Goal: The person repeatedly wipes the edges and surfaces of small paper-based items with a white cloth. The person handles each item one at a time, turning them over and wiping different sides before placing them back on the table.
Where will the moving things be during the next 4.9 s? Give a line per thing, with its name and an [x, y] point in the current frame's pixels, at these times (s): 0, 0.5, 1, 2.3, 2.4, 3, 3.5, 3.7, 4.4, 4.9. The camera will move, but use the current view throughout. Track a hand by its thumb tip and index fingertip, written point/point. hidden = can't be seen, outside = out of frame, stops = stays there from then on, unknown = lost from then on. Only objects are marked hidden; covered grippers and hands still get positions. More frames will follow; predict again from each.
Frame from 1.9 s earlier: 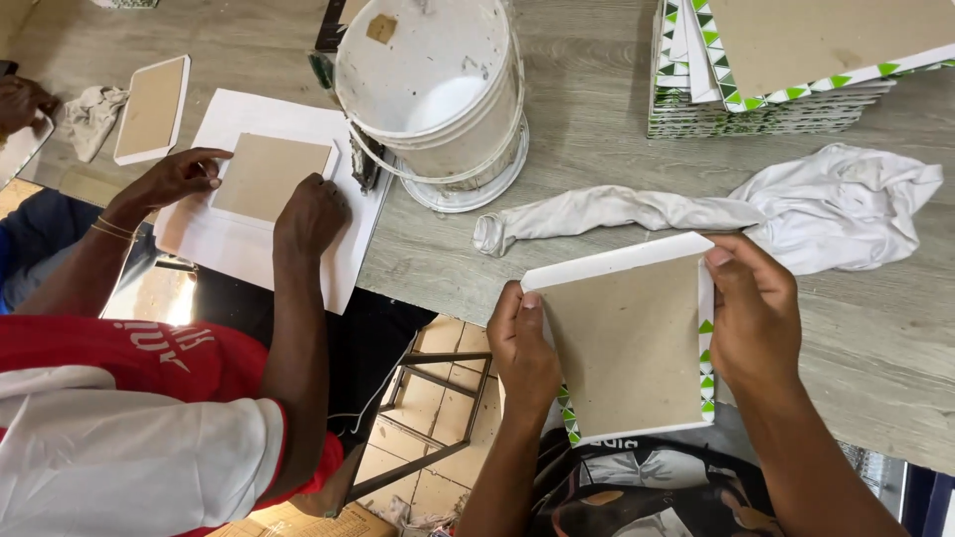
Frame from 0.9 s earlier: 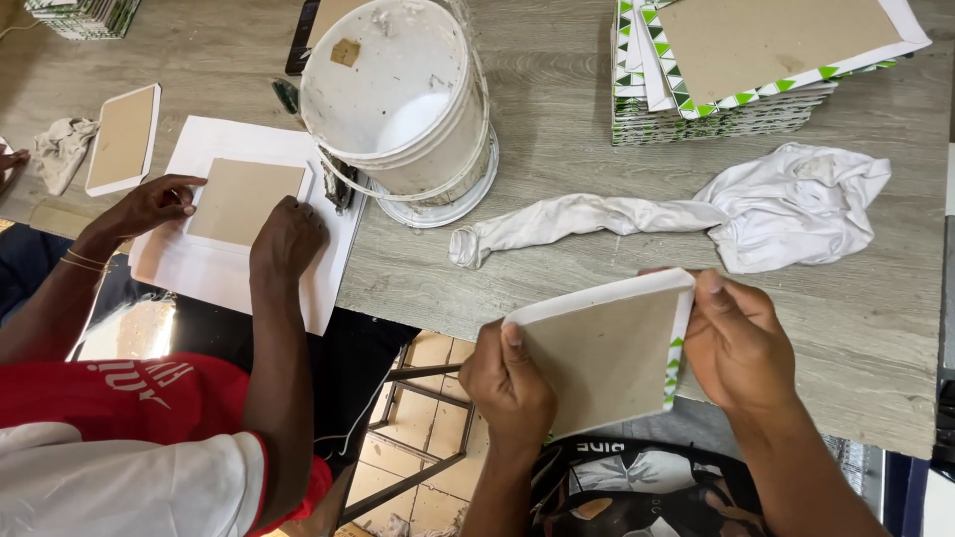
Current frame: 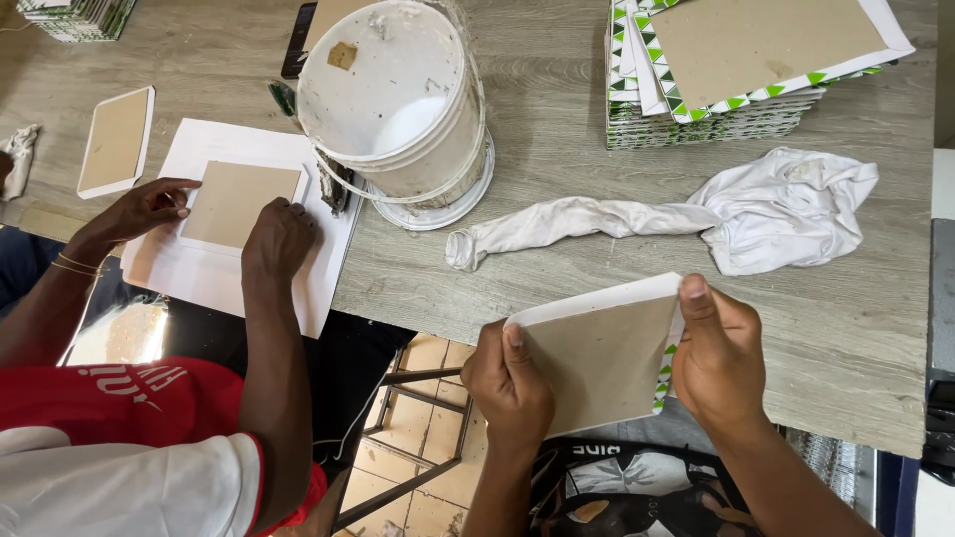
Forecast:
green-and-white triangle-patterned cover board: [597, 358] [605, 365] [586, 350] [558, 321] [554, 335] [525, 321] [526, 320] [521, 318] [517, 317] [527, 326]
white cloth: [743, 213] [743, 213] [743, 213] [743, 213] [743, 213] [623, 245] [598, 217] [614, 236] [638, 261] [591, 218]
left hand: [509, 332]/[526, 354] [511, 336]/[531, 361] [494, 310]/[536, 313] [548, 261]/[542, 235] [558, 280]/[579, 249] [542, 280]/[560, 257] [531, 280]/[541, 256] [528, 276]/[538, 256] [526, 277]/[538, 268] [528, 288]/[547, 276]
right hand: [697, 284]/[677, 335] [693, 289]/[703, 347] [670, 300]/[649, 339] [576, 264]/[590, 234] [581, 283]/[593, 257] [598, 300]/[589, 296] [556, 249]/[557, 255] [589, 274]/[588, 279] [602, 295]/[599, 294] [550, 259]/[553, 261]

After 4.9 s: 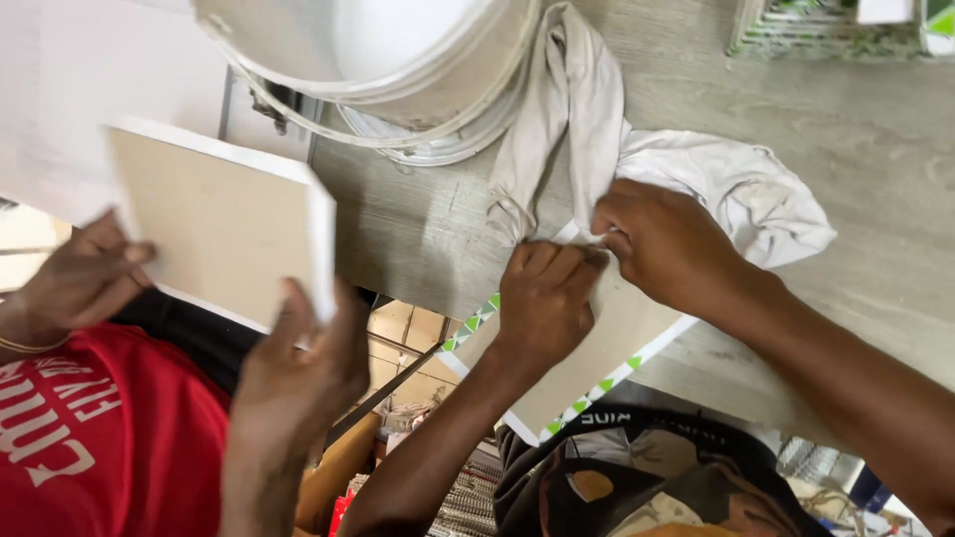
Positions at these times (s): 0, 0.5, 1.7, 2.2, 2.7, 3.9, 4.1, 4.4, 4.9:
green-and-white triangle-patterned cover board: [570, 331] [581, 349] [697, 463] [686, 402] [709, 418] [706, 493] [690, 496] stops
white cloth: [679, 176] [869, 237] [874, 263] stops
left hand: [576, 277]/[605, 264] [600, 267]/[588, 230] [789, 366]/[742, 390] [630, 304]/[649, 307] [589, 310]/[601, 352] [723, 440]/[711, 428] [737, 453]/[749, 433] [755, 435]/[770, 434] [745, 411]/[735, 423]
right hand: [614, 240]/[618, 246] [803, 286]/[817, 260] [785, 372]/[761, 400] [853, 374]/[802, 377] [936, 306]/[847, 358] [750, 440]/[739, 428] [751, 431]/[729, 421] [745, 421]/[749, 430] [773, 418]/[750, 406]

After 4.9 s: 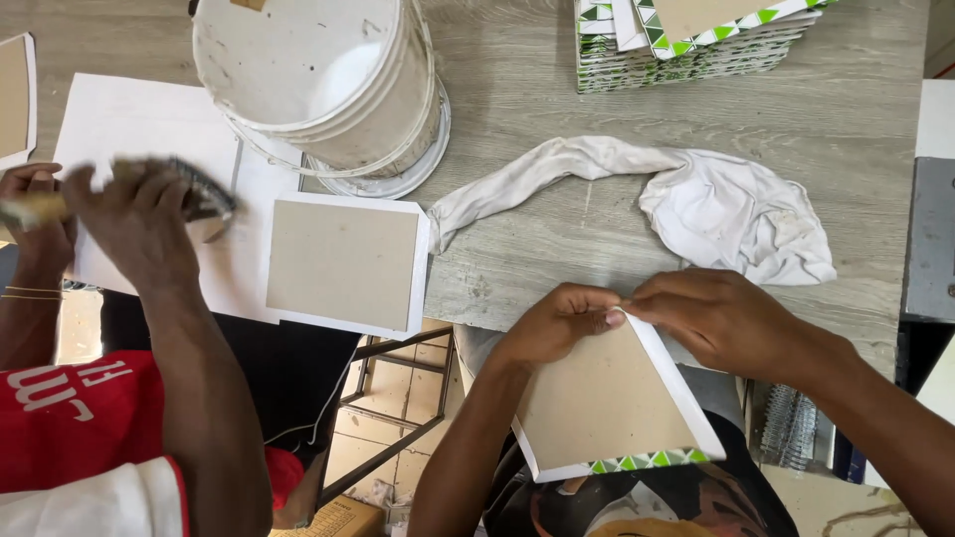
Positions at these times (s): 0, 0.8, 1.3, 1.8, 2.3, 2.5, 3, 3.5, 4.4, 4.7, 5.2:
green-and-white triangle-patterned cover board: [604, 395] [602, 349] [614, 379] [611, 384] [618, 393] [598, 363] [587, 294] [585, 306] [559, 285] [553, 284] [549, 291]
white cloth: [701, 204] [701, 204] [701, 204] [701, 204] [701, 204] [701, 204] [701, 204] [693, 145] [666, 211] [631, 179] [676, 204]
left hand: [624, 314]/[622, 329] [524, 276]/[544, 303] [532, 326]/[553, 346] [525, 324]/[549, 343] [551, 341]/[536, 365] [539, 302]/[558, 291] [574, 240]/[571, 196] [596, 282]/[638, 245] [561, 255]/[575, 222] [548, 248]/[568, 232] [554, 252]/[568, 247]
right hand: [650, 321]/[629, 312] [699, 320]/[670, 331] [692, 295]/[671, 337] [676, 295]/[645, 305] [684, 329]/[675, 347] [663, 285]/[648, 290] [632, 246]/[646, 209] [689, 226]/[678, 206] [679, 292]/[680, 295] [619, 239]/[619, 256] [655, 275]/[666, 279]

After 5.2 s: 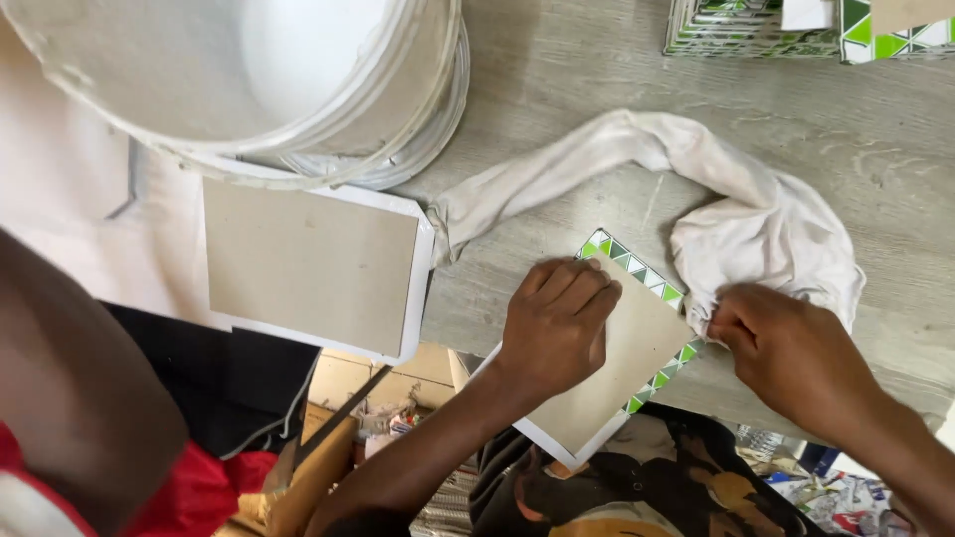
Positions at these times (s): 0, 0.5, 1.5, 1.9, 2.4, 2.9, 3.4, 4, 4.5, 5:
green-and-white triangle-patterned cover board: [589, 349] [597, 368] [631, 432] [688, 467] [667, 384] [636, 354] [636, 348] [649, 342] [619, 362] [632, 347]
white cloth: [746, 221] [682, 151] [811, 217] stops
left hand: [601, 298]/[619, 292] [601, 303]/[619, 300] [655, 332]/[633, 302] [766, 440]/[719, 434] [546, 463]/[579, 408] [558, 436]/[591, 468] [581, 437]/[555, 485] [596, 460]/[565, 425] [584, 458]/[552, 471] [609, 455]/[568, 490]
right hand: [714, 327]/[727, 334] [651, 266]/[656, 279] [709, 417]/[759, 354] [730, 446]/[702, 411] [672, 480]/[671, 479] [729, 450]/[701, 467] [692, 424]/[711, 477] [704, 424]/[700, 474] [693, 441]/[680, 459] [719, 449]/[713, 463]

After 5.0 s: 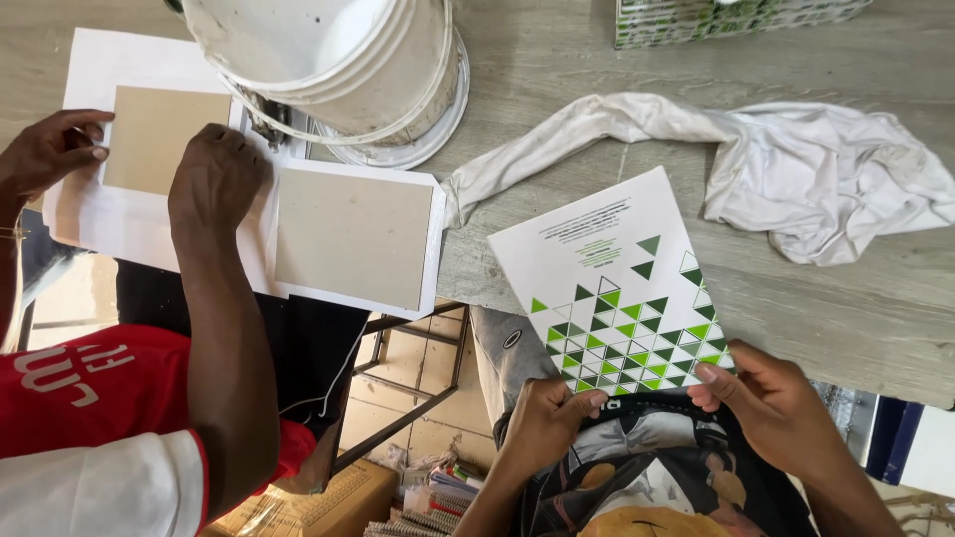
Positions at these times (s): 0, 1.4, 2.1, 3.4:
green-and-white triangle-patterned cover board: [615, 286] [836, 121] [731, 267] [682, 247]
green-and-white triangle-patterned cover board: hidden outside [723, 213] [684, 235]
left hand: [605, 392]/[566, 425] [567, 236]/[573, 207] [603, 212]/[613, 215] [568, 258]/[561, 251]
right hand: [706, 373]/[707, 394] outside [803, 247]/[834, 296] [745, 253]/[742, 251]

